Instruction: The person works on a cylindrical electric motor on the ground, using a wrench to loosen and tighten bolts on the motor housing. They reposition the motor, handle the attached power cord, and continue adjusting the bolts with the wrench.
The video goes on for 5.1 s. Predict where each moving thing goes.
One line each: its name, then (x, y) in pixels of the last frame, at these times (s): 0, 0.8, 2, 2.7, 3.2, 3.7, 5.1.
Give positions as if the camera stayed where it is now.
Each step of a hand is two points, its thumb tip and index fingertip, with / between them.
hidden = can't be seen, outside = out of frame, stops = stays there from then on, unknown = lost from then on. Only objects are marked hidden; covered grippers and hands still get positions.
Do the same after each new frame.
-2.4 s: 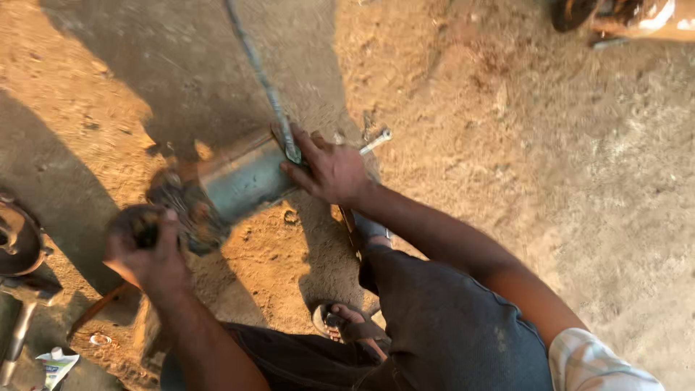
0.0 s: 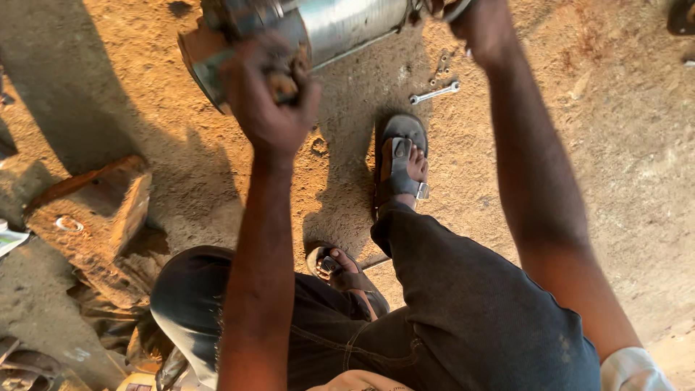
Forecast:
teal cylindrical electric motor: (320, 30) (323, 52) (322, 89) (316, 88) (318, 99) (322, 103) (312, 110)
grey power cord: (458, 9) (493, 97) stops
small steel wrench: hidden hidden hidden (387, 21) (402, 41) (410, 51) (405, 61)
left hand: (298, 64)/(277, 42) (293, 112)/(263, 67) (346, 118)/(296, 37) (346, 114)/(294, 35) (353, 131)/(302, 51) (379, 90)/(328, 44) (352, 43)/(328, 70)
right hand: outside (399, 84)/(411, 40) unknown

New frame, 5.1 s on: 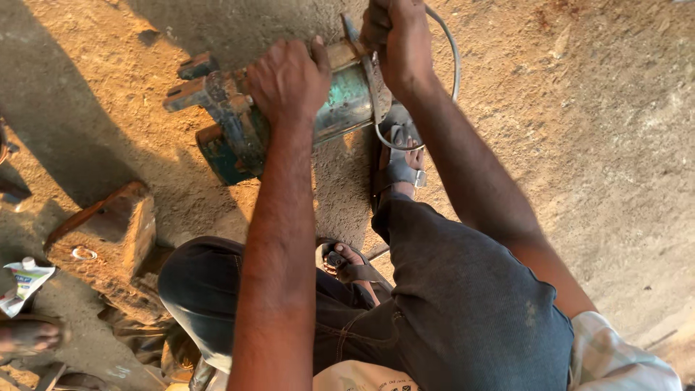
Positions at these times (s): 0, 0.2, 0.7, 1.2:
small steel wrench: (367, 46) (364, 34) (378, 52) (390, 50)
left hand: (317, 37)/(300, 67) (310, 29)/(298, 59) (321, 42)/(306, 65) (325, 30)/(309, 52)
right hand: outside/(395, 15) outside/(388, 4) (396, 44)/(390, 72) (449, 24)/(418, 54)

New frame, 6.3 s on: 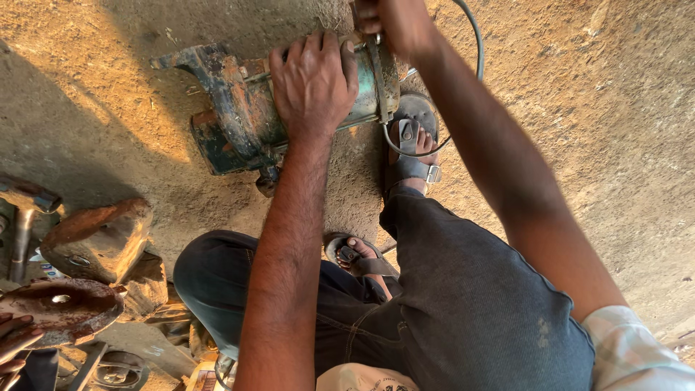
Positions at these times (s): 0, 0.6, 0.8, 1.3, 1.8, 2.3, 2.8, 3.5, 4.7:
small steel wrench: (377, 35) (405, 40) (403, 30) (400, 30) (401, 25) (395, 28) (385, 34) (395, 34) (393, 33)
right hand: outside/(371, 7) (384, 36)/(383, 30) (384, 44)/(385, 34) (384, 35)/(379, 29) (380, 35)/(379, 31) (378, 37)/(384, 36) (378, 37)/(383, 35) (381, 42)/(381, 36) (381, 45)/(382, 38)

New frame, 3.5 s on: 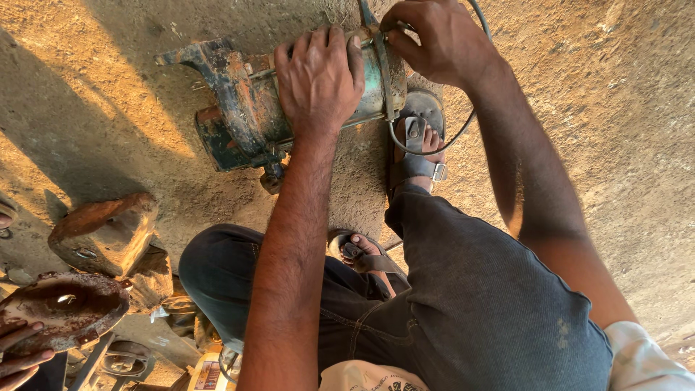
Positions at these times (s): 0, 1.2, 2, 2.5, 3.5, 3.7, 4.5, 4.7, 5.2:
small steel wrench: (404, 27) (402, 26) (418, 15) (409, 24) (435, 27) (443, 31) (431, 47) (423, 102) hidden
left hand: (352, 40)/(332, 32) (353, 41)/(333, 33) (353, 42)/(331, 32) (350, 43)/(329, 32) (351, 43)/(329, 33) (351, 42)/(329, 33) (348, 41)/(328, 33) (351, 41)/(328, 31) (198, 101)/(183, 82)
right hand: (390, 34)/(389, 28) (389, 38)/(391, 30) (402, 27)/(402, 23) (388, 41)/(385, 32) (434, 42)/(437, 29) (439, 45)/(447, 27) (426, 42)/(420, 51) (413, 105)/(411, 105) (391, 140)/(403, 129)

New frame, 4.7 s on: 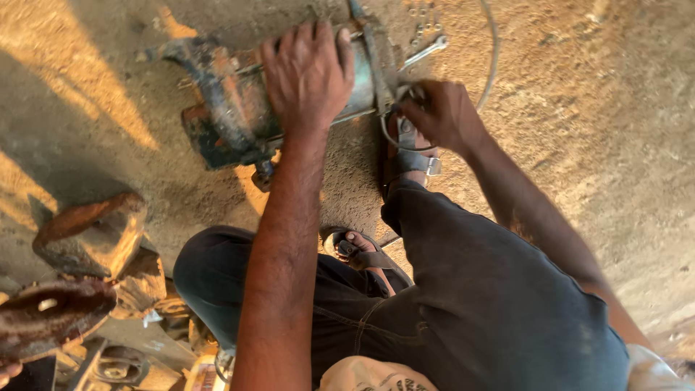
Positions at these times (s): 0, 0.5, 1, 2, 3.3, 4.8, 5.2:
teal cylindrical electric motor: (288, 93) (300, 91) (278, 86) (293, 72) (296, 88) (259, 34) (257, 34)
silver open-ended wrench: (425, 52) (425, 52) (425, 52) (425, 52) hidden (420, 43) (401, 61)
small steel wrench: (416, 96) hidden hidden hidden hidden (466, 117) (466, 117)
left hand: (342, 34)/(319, 24) (186, 96)/(170, 77) (181, 103)/(204, 86) (189, 91)/(198, 78) (171, 118)/(195, 111) outside outside
right hand: (406, 99)/(404, 99) (385, 135)/(396, 124) (368, 125)/(385, 118) (381, 25)/outside (394, 30)/(396, 44) (416, 59)/(401, 46) (405, 72)/(405, 54)

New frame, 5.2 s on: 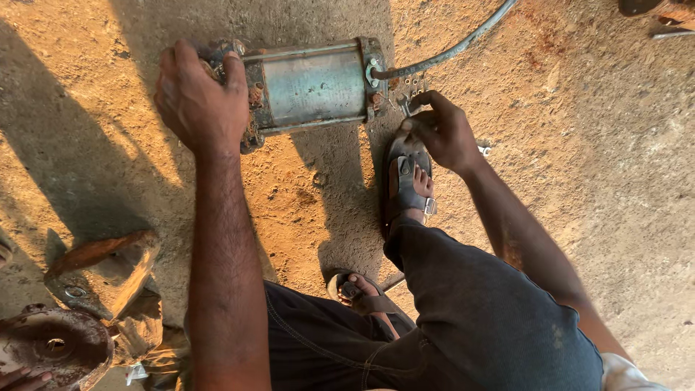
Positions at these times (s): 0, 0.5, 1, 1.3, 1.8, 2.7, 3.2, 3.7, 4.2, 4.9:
silver open-ended wrench: (407, 109) (389, 93) (389, 87) (383, 83) (386, 83) (390, 78) stops
left hand: (227, 61)/(201, 57) (226, 59)/(204, 59) (226, 58)/(201, 57) (227, 58)/(197, 56) (226, 75)/(196, 57) (225, 73)/(207, 65) (226, 72)/(208, 63) (227, 71)/(210, 65) (231, 70)/(198, 42) (226, 75)/(212, 65)
right hand: (408, 123)/(407, 110) (398, 95)/(396, 104) (397, 87)/(399, 92) (385, 78)/(385, 77) (385, 68)/(396, 64) (390, 72)/(393, 71) (407, 71)/(420, 93) (396, 81)/(404, 103) (405, 55)/(405, 65) (399, 68)/(401, 70)

